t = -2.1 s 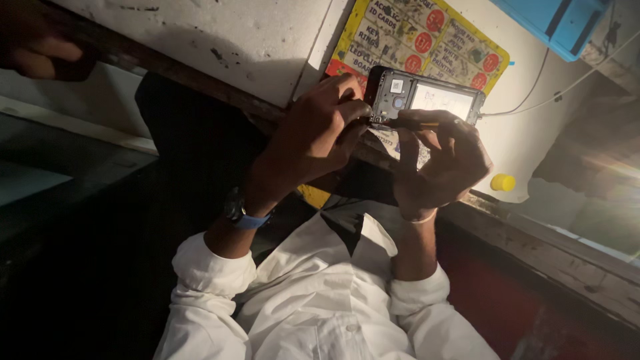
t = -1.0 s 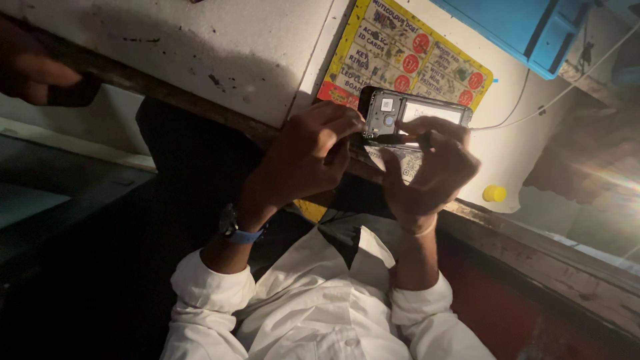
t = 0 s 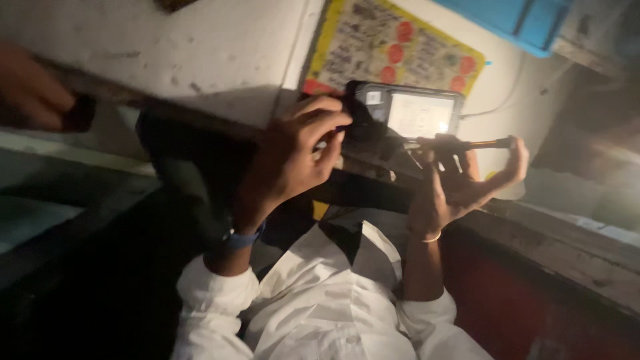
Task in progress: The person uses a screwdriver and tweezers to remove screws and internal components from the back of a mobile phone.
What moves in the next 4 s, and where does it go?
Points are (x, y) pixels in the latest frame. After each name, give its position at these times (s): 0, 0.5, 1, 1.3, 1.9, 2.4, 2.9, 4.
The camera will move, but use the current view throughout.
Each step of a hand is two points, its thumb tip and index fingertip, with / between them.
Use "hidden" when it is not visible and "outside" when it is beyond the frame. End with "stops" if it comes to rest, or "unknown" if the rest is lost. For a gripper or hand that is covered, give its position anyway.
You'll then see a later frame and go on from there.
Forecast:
black and orange screwdriver: (460, 144) (538, 210) outside outside outside hidden hidden (584, 216)
smartphone with blue screen and flashlight: hidden outside outside outside outside outside (609, 124) (602, 116)
left hand: (339, 133)/(344, 118) (597, 202)/outside (626, 184)/outside (594, 163)/(610, 86) (585, 165)/(621, 89) (580, 167)/(620, 93) (567, 168)/(615, 104) (541, 167)/(578, 90)
right hand: (424, 150)/(510, 141) (488, 213)/(577, 216) (607, 241)/outside (611, 205)/(636, 193) (624, 191)/outside (626, 179)/outside (599, 170)/outside (628, 242)/outside

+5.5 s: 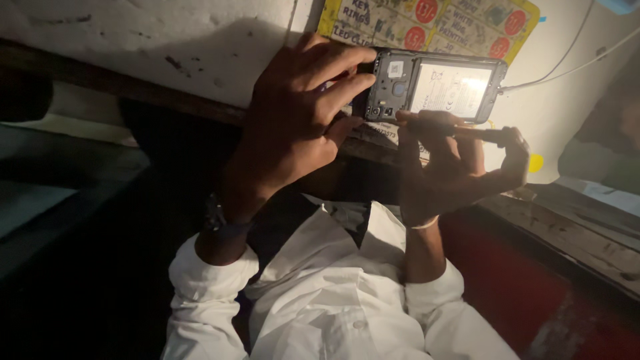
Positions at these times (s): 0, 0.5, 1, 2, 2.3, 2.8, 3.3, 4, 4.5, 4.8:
black and orange screwdriver: (458, 131) (471, 139) (473, 145) (472, 145) (475, 145) (472, 145) (473, 143) (467, 148) (475, 134) (480, 144)
left hand: (359, 124)/(368, 81) (359, 111)/(355, 105) (360, 117)/(348, 110) (367, 105)/(386, 85) (358, 95)/(378, 81) (348, 103)/(360, 94) (338, 101)/(380, 100) (340, 103)/(348, 97) (365, 104)/(376, 89) (347, 121)/(348, 109)
right hand: (402, 131)/(499, 133) (425, 139)/(466, 125) (446, 146)/(538, 149) (435, 144)/(528, 144) (438, 144)/(534, 146) (435, 145)/(530, 143) (435, 145)/(529, 142) (430, 151)/(523, 145) (438, 160)/(521, 129) (452, 164)/(535, 145)

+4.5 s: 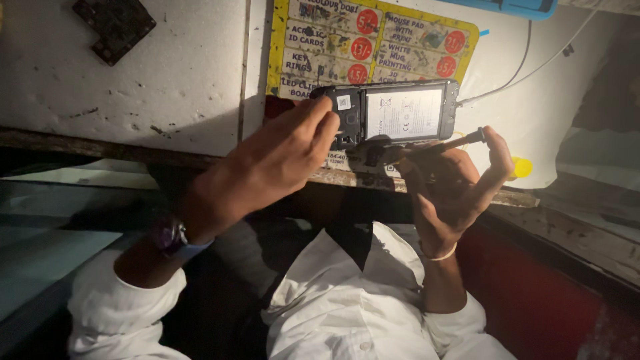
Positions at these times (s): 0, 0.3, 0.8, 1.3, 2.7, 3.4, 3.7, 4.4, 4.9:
black and orange screwdriver: (440, 147) (447, 156) (381, 171) (380, 168) (395, 170) (400, 174) (398, 175) (401, 170) (394, 171)
left hand: (326, 136)/(331, 122) (315, 152)/(313, 142) (304, 166)/(316, 142) (302, 162)/(314, 140) (316, 155)/(316, 152) (306, 155)/(334, 139) (314, 132)/(320, 129) (321, 146)/(327, 126) (320, 161)/(316, 149)
right hand: (408, 176)/(484, 136) (423, 178)/(502, 150) (372, 173)/(413, 172) (371, 170)/(393, 164) (396, 173)/(429, 160) (396, 177)/(429, 165) (395, 177)/(428, 164) (398, 174)/(431, 158) (399, 187)/(437, 162)

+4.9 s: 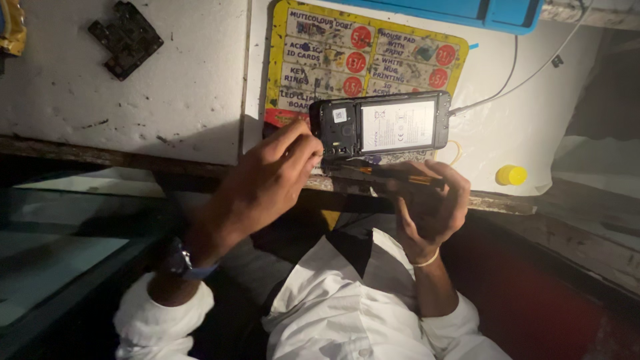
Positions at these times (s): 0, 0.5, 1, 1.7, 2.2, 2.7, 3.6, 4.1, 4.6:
black phone with open back: (381, 125) (380, 121) (383, 114) (390, 105) stops
black and orange screwdriver: (392, 174) (396, 181) (441, 161) (452, 156) (453, 152) (457, 157) (455, 158) (452, 159) (443, 162)
left hand: (319, 165)/(314, 154) (327, 162)/(326, 115) (348, 155)/(343, 108) outside outside outside outside unknown
right hand: (398, 189)/(434, 163) (405, 182)/(419, 182) (445, 167)/(459, 156) (452, 164)/(469, 155) (453, 158)/(468, 150) (455, 159)/(471, 152) (454, 164)/(469, 156) (454, 164)/(470, 157) (448, 168)/(461, 160)

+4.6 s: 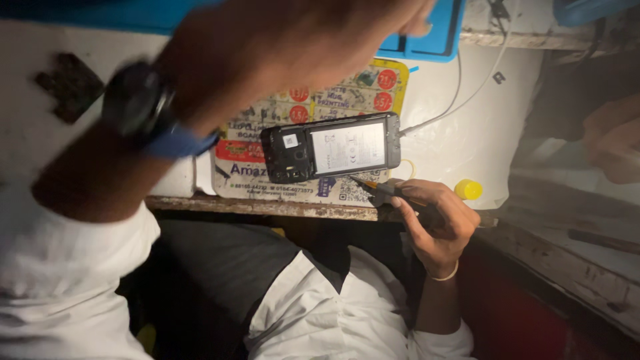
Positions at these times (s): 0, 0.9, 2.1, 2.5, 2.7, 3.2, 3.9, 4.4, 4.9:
black phone with open back: (331, 147) (331, 147) (331, 147) (331, 147) (331, 147) (330, 151) (371, 129) stops
black and orange screwdriver: (392, 193) (389, 190) (391, 193) (410, 202) (417, 198) (406, 184) (428, 192) (403, 200) (376, 196)
left hand: (395, 17)/(371, 25) (236, 115)/(241, 104) unknown
right hand: (397, 198)/(407, 190) (394, 195)/(403, 189) (395, 197)/(404, 191) (406, 201)/(436, 186) (404, 204)/(449, 182) (377, 212)/(456, 175) (398, 196)/(480, 181) (381, 229)/(457, 200) (383, 217)/(389, 202)

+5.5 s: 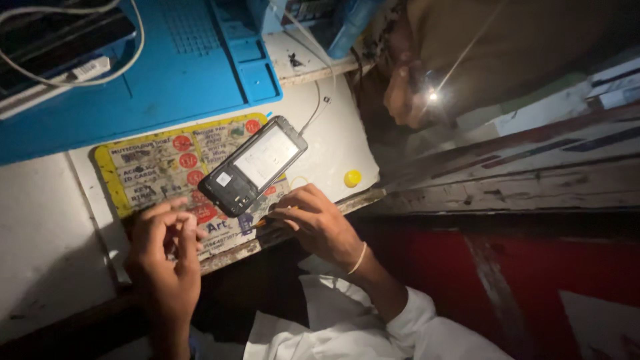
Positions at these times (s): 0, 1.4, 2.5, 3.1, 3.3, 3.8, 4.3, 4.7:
black and orange screwdriver: (275, 220) hidden hidden hidden hidden (252, 229) (266, 230) (264, 225)
left hand: (186, 217)/(186, 214) (167, 224)/(162, 223) (169, 225)/(163, 223) (168, 225)/(162, 224) (169, 224)/(163, 224) (174, 227)/(168, 226) stops
right hand: (287, 222)/(273, 213) (225, 226)/(227, 219) (227, 226)/(228, 216) (225, 227)/(222, 223) (224, 228)/(220, 222) (256, 228)/(249, 220) (281, 239)/(274, 235) (282, 230)/(280, 224)

